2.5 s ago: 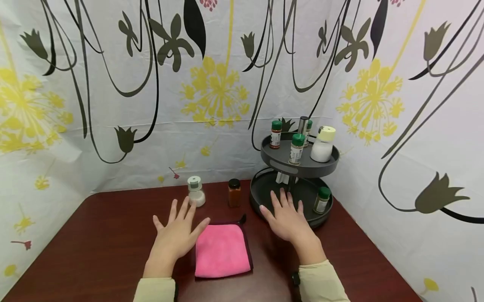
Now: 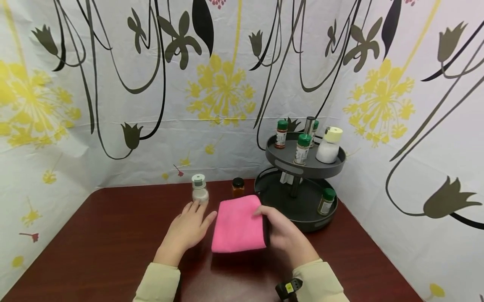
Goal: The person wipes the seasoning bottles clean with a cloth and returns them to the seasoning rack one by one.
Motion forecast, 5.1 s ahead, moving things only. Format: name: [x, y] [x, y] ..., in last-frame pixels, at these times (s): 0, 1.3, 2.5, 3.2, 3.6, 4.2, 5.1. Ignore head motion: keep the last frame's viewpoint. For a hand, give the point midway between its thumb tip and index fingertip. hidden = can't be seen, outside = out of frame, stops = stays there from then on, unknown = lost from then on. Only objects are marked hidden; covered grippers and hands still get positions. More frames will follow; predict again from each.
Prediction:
pink cloth with black edging: [240, 225] [276, 204] [272, 206] [257, 204] [246, 198] [237, 187] [235, 189]
orange spice jar with black lid: [238, 189] [238, 189] [229, 187] [218, 195] [215, 198] [220, 200] [222, 203]
left hand: [216, 206] [237, 192] [234, 186] [223, 190] [222, 197] [228, 200] [231, 201]
right hand: [253, 212] [291, 198] [289, 199] [271, 195] [255, 190] [236, 195] [237, 195]

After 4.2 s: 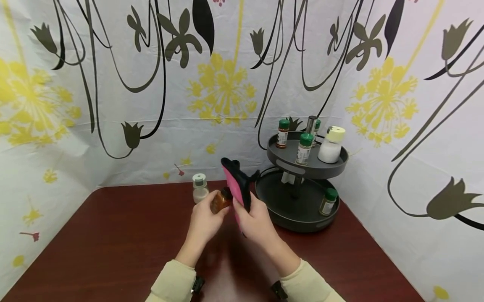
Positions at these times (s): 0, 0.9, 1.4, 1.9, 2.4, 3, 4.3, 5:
pink cloth with black edging: [238, 187] [236, 190] [226, 189] [239, 192] [225, 191] [240, 193] [231, 189] [230, 188]
left hand: [228, 200] [232, 201] [227, 202] [232, 203] [229, 210] [235, 204] [230, 205] [234, 200]
right hand: [237, 195] [238, 195] [231, 195] [240, 194] [228, 200] [241, 194] [232, 197] [235, 186]

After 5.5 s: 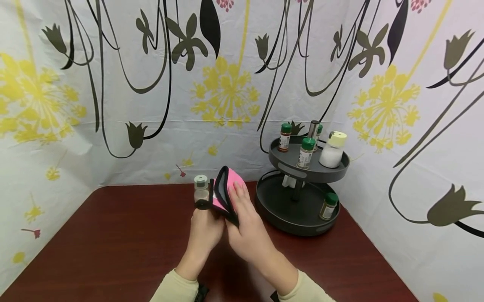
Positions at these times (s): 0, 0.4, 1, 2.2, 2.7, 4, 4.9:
pink cloth with black edging: [225, 192] [225, 191] [244, 197] [244, 198] [238, 216] [242, 193] [239, 196]
left hand: [227, 207] [231, 210] [236, 197] [232, 194] stops
right hand: [231, 200] [230, 193] [244, 194] [242, 194] [240, 199] [245, 189] [241, 190]

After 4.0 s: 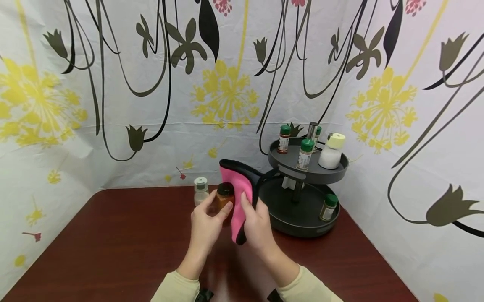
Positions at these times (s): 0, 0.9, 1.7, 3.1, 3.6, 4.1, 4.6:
pink cloth with black edging: [241, 195] [239, 197] [238, 207] [240, 197] [233, 228] [239, 197] [236, 218]
orange spice jar with black lid: [225, 200] [221, 199] [213, 204] [225, 204] stops
left hand: [231, 196] [228, 195] [218, 191] [234, 199] stops
right hand: [245, 190] [241, 191] [245, 194] [241, 190] [238, 208] [242, 191] [239, 201]

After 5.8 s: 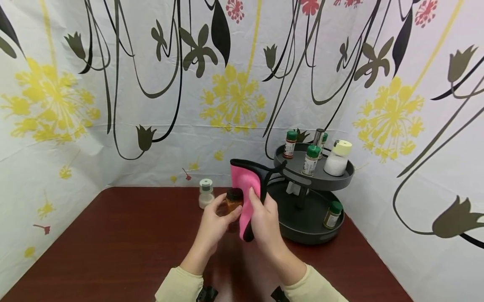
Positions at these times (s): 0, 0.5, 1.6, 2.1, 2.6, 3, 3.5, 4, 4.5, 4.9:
pink cloth with black edging: [247, 194] [238, 228] [246, 201] [236, 230] [246, 199] [240, 228] [246, 199] [242, 223] [253, 195] [244, 217]
orange spice jar with black lid: [234, 205] [229, 205] [232, 206] [228, 202] [232, 204] [230, 203] [232, 204] [224, 201] [234, 203] [231, 204]
left hand: [243, 201] [237, 198] [241, 202] [236, 198] [241, 200] [238, 197] [243, 200] [225, 187] [243, 197] [240, 198]
right hand: [251, 189] [242, 209] [249, 194] [241, 211] [249, 195] [243, 209] [248, 193] [249, 208] [258, 187] [245, 204]

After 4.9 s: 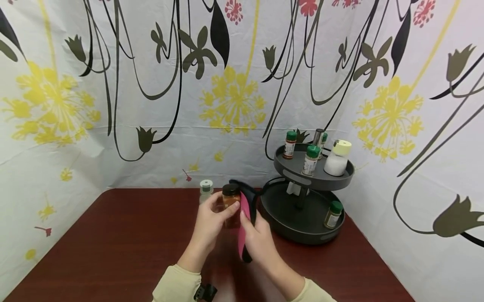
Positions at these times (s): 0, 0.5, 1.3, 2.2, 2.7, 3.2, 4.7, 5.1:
pink cloth with black edging: [244, 217] [250, 207] [240, 228] [239, 230] [245, 201] [240, 225] [236, 233] [241, 207]
right hand: [245, 204] [251, 198] [245, 208] [245, 212] [246, 196] [244, 207] [241, 214] [241, 198]

